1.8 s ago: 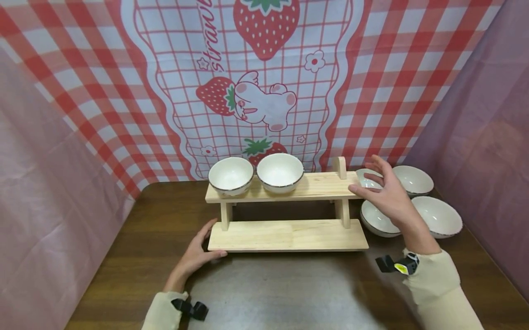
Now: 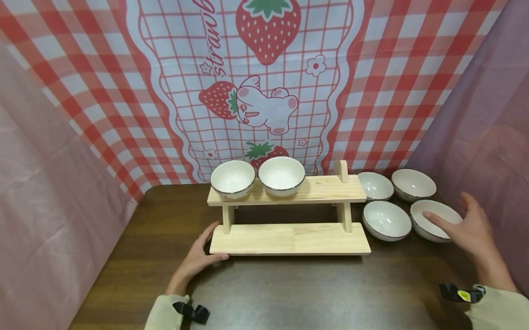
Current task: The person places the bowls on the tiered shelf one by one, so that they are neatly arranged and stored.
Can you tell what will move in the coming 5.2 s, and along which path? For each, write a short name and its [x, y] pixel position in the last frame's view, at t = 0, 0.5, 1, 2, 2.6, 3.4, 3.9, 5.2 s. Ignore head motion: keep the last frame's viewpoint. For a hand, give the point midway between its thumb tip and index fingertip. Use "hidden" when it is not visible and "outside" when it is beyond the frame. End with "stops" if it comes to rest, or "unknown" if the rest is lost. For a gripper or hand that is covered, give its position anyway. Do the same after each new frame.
white bowl with dark rim: [435, 221] [435, 221] [435, 220] [436, 220] [440, 218] [438, 207] [426, 201] [394, 183]
right hand: [449, 202] [446, 209] [442, 215] [433, 221] [446, 217] [445, 206] [432, 198] [400, 180]

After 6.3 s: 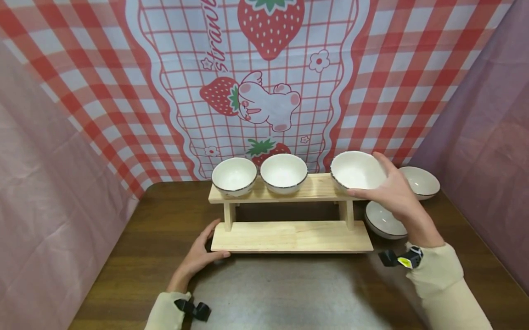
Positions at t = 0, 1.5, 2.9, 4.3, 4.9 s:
white bowl with dark rim: [359, 174] [339, 173] stops
right hand: [364, 169] [345, 168] [347, 167] [379, 168] [398, 183]

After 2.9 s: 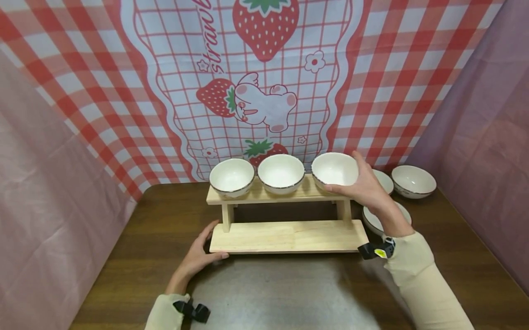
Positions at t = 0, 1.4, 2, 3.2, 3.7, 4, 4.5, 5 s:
right hand: [344, 167] [375, 168] [394, 182] [394, 211] [393, 213] stops

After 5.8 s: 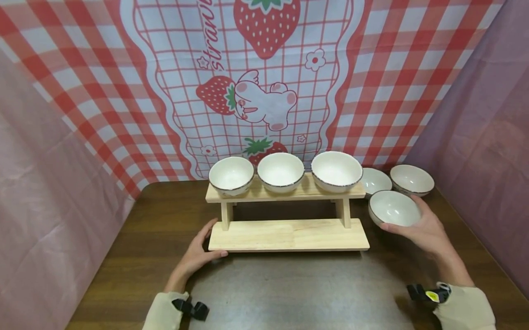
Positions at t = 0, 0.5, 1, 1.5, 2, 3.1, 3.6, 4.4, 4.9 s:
white bowl with dark rim: [394, 211] [398, 210] [393, 212] [370, 216] [346, 219] [296, 225] [275, 229] [247, 232] [236, 234]
right hand: [400, 208] [402, 206] [398, 208] [375, 213] [351, 215] [303, 222] [281, 224] [256, 228] [245, 229]

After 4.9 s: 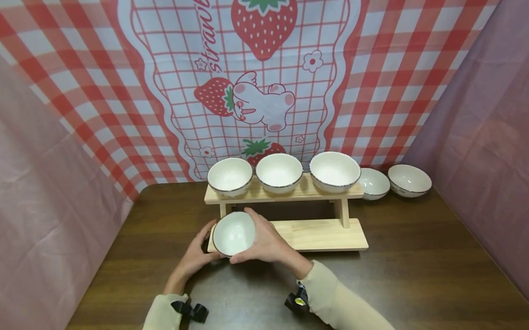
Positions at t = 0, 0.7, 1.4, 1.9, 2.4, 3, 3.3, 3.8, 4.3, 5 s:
right hand: [244, 230] [240, 226] [240, 224] [249, 223] [273, 223] [297, 225] [310, 225] [334, 222] [361, 212] [401, 189]

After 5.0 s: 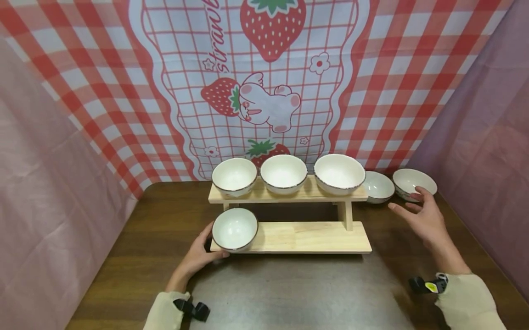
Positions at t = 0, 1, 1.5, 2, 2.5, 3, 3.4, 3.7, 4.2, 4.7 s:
white bowl with dark rim: [414, 184] [414, 184] [415, 184] [415, 184] [413, 183] [415, 184] [417, 187] [419, 190] [423, 197] [424, 201]
right hand: [406, 194] [422, 181] [425, 183] [423, 183] [418, 183] [419, 185] [422, 187] [427, 190] [430, 196] [431, 202]

